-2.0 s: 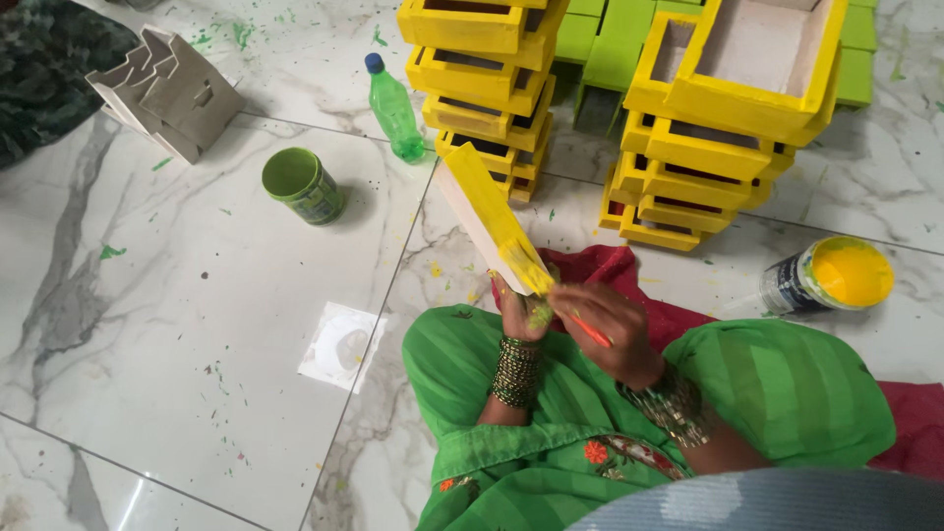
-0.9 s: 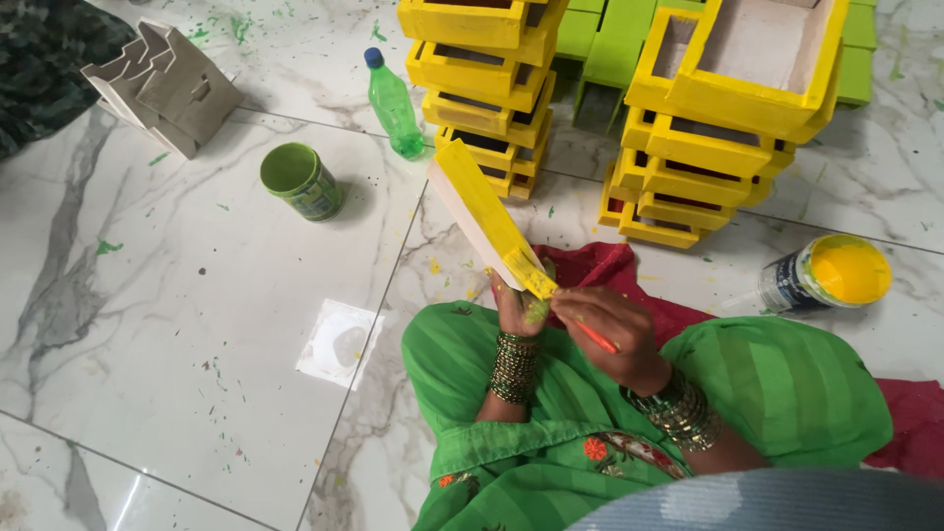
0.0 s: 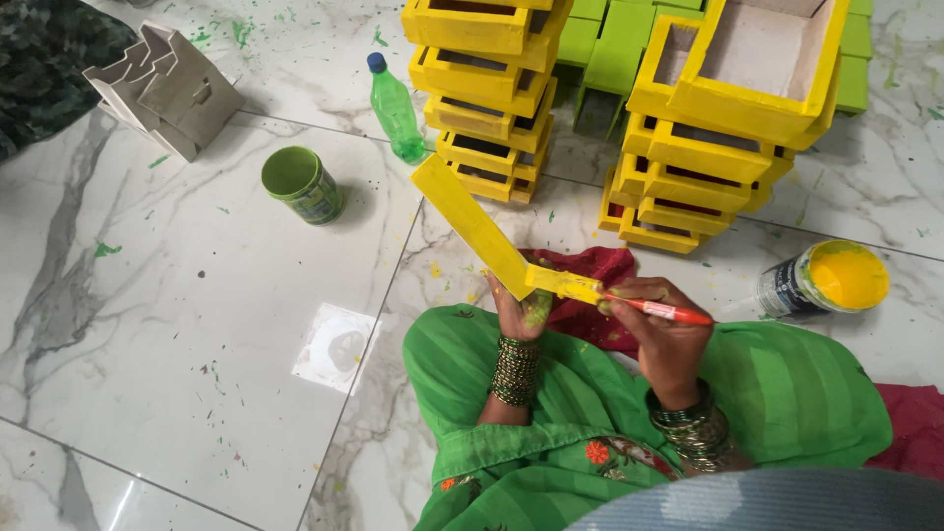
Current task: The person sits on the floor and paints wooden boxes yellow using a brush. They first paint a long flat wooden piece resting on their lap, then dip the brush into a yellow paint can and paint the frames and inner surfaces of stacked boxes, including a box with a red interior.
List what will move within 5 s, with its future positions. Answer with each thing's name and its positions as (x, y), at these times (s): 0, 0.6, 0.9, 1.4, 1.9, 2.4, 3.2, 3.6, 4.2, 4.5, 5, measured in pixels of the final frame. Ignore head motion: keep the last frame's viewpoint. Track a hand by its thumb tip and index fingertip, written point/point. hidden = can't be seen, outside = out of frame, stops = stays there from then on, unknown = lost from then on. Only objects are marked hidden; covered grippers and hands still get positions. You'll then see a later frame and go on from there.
yellow wooden box with red interior: (474, 226) (480, 225) (479, 225) (461, 228) (454, 227) (452, 223) (442, 245) (502, 248) (561, 262) (577, 270) (580, 270)
paintbrush with orange-red handle: (617, 299) (573, 299) (613, 334) (604, 339) (585, 336) (605, 339) (744, 362) (807, 379) (711, 300) (683, 291) (707, 284)
left hand: (487, 272)/(512, 253) (513, 267)/(520, 252) (494, 265)/(516, 256) (508, 264)/(510, 261) (499, 264)/(502, 259) (495, 265)/(486, 254) (401, 319)/(419, 289) (462, 276)/(475, 253) (561, 286)/(540, 260) (573, 295)/(558, 267) (577, 295)/(555, 265)
right hand: (617, 301)/(621, 287) (570, 306)/(577, 295) (609, 339)/(615, 331) (598, 342)/(606, 335) (580, 341)/(588, 334) (602, 345)/(608, 340) (738, 362)/(763, 359) (802, 377)/(824, 377) (709, 307)/(724, 292) (682, 299)/(693, 288) (700, 292)/(719, 280)

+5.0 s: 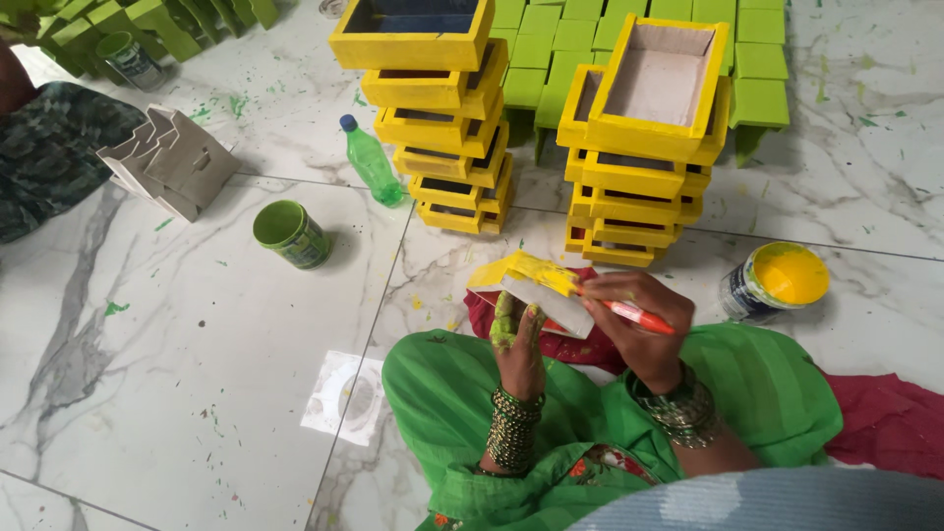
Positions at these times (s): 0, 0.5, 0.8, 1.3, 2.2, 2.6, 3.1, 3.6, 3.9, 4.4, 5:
yellow wooden box with red interior: (531, 292) (536, 287) (537, 288) (534, 285) (531, 276) (530, 279) (508, 266) (499, 267) (512, 271) (501, 260) (484, 264)
paintbrush with orange-red handle: (588, 292) (619, 305) (600, 304) (592, 292) (665, 326) (612, 310) (610, 310) (646, 293) (584, 274) (642, 304) (704, 304)
left hand: (528, 312)/(513, 289) (529, 308)/(511, 285) (537, 307)/(523, 279) (538, 305)/(527, 276) (518, 298)/(509, 270) (509, 297)/(500, 268) (487, 285)/(479, 254) (479, 287)/(469, 259) (491, 294)/(483, 255) (482, 285)/(475, 245) (471, 282)/(458, 248)
right hand: (587, 298)/(593, 288) (620, 312)/(625, 299) (596, 310)/(596, 297) (585, 298)/(590, 285) (660, 327)/(666, 317) (605, 312)/(611, 303) (605, 316)/(613, 304) (642, 308)/(647, 295) (595, 291)/(578, 282) (662, 330)/(642, 317) (710, 319)/(708, 309)

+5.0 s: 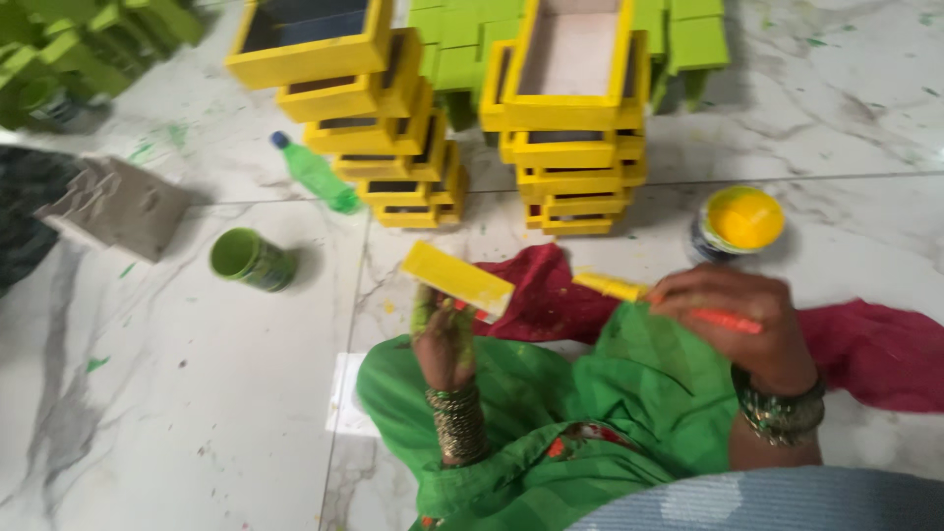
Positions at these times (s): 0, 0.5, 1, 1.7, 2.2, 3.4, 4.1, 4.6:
yellow wooden box with red interior: (457, 280) (445, 275) (444, 250) (441, 237) (483, 228) (489, 219) (482, 215) (478, 206)
paintbrush with orange-red handle: (661, 301) (766, 216) (758, 210) (808, 215) (825, 196) (660, 243) stops
left hand: (447, 301)/(429, 269) (434, 302)/(411, 266) (433, 274)/(408, 240) (433, 267)/(404, 227) (473, 263)/(450, 224) (484, 254)/(461, 208) (473, 253)/(450, 211) (467, 242)/(441, 202)
right hand: (669, 313)/(664, 306) (763, 213)/(778, 212) (750, 208)/(771, 210) (826, 211)/(825, 215) (842, 196)/(847, 197) (664, 247)/(674, 234) (663, 249)/(671, 232) (652, 248)/(663, 232)

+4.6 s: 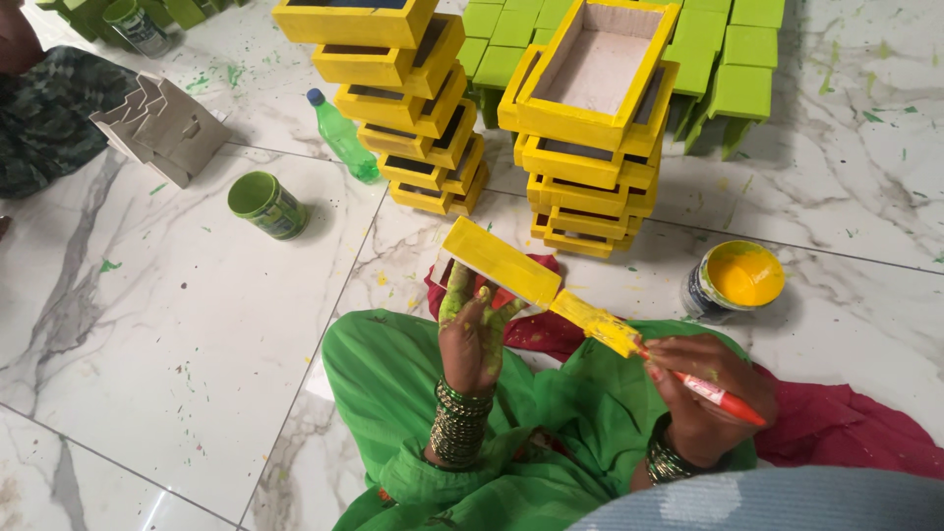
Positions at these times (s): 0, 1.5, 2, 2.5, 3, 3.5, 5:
yellow wooden box with red interior: (501, 264) (493, 265) (505, 275) (504, 277) (521, 280) (472, 258) (418, 256)
paintbrush with orange-red handle: (653, 355) (635, 333) (618, 331) (648, 355) (622, 355) (699, 358) (649, 371)
left hand: (483, 296)/(468, 251) (471, 292)/(465, 244) (479, 298)/(476, 251) (481, 301)/(481, 256) (467, 298)/(494, 251) (434, 263)/(441, 235) (355, 281)/(367, 246)
right hand: (652, 356)/(664, 346) (638, 340)/(652, 333) (622, 340)/(634, 330) (647, 363)/(667, 357) (621, 359)/(634, 349) (703, 363)/(711, 363) (659, 395)/(658, 409)

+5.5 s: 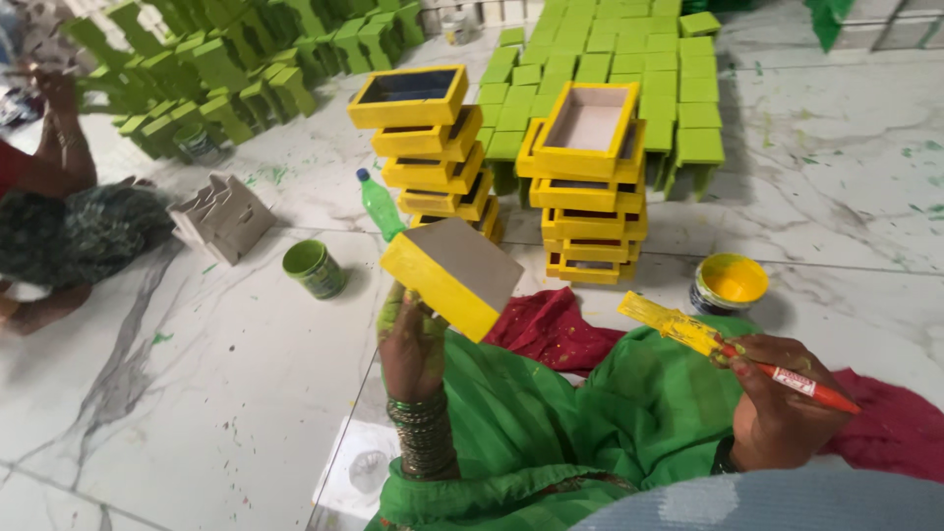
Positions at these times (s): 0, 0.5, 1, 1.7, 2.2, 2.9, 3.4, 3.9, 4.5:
yellow wooden box with red interior: (451, 277) (440, 136) (474, 44) (526, 54) (578, 78) (585, 88) (562, 78) stops
paintbrush with orange-red handle: (733, 351) (793, 340) (791, 254) (797, 244) (810, 254) (825, 250) (826, 228) (742, 249) (718, 251)
left hand: (407, 296)/(411, 267) (394, 121)/(411, 98) (445, 2)/outside outside/(532, 1) (622, 38)/(615, 50) (656, 45)/(631, 64) (465, 201)/(469, 192) (445, 282)/(435, 277) (450, 263)/(443, 259)
right hand: (738, 362)/(748, 358) (801, 351)/(815, 349) (797, 265)/(803, 262) (804, 249)/(809, 247) (811, 267)/(818, 256) (831, 252)/(838, 251) (816, 232)/(830, 230) (735, 246)/(742, 244) (712, 247)/(720, 243)

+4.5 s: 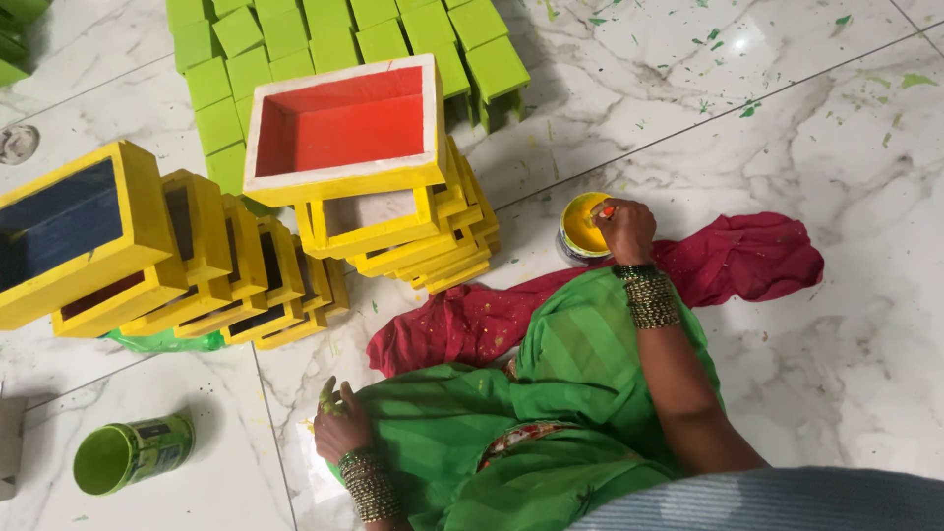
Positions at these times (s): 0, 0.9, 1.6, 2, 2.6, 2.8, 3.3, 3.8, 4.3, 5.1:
paintbrush with orange-red handle: (602, 215) (642, 220) (664, 226) (673, 138) (255, 78) (240, 90) (242, 89) (248, 86) (236, 62) (231, 50)
left hand: (345, 384)/(332, 379) (344, 388)/(329, 381) (346, 385)/(331, 379) (346, 378)/(330, 372) (333, 370)/(317, 365) (333, 369)/(318, 361) stops
right hand: (594, 214)/(600, 206) (639, 215)/(647, 207) (666, 220)/(670, 216) (692, 134)/(702, 129) (247, 62)/(255, 61) (231, 82)/(237, 79) (234, 85)/(239, 80) (240, 84)/(244, 79) (226, 55)/(228, 52) (221, 47)/(223, 41)

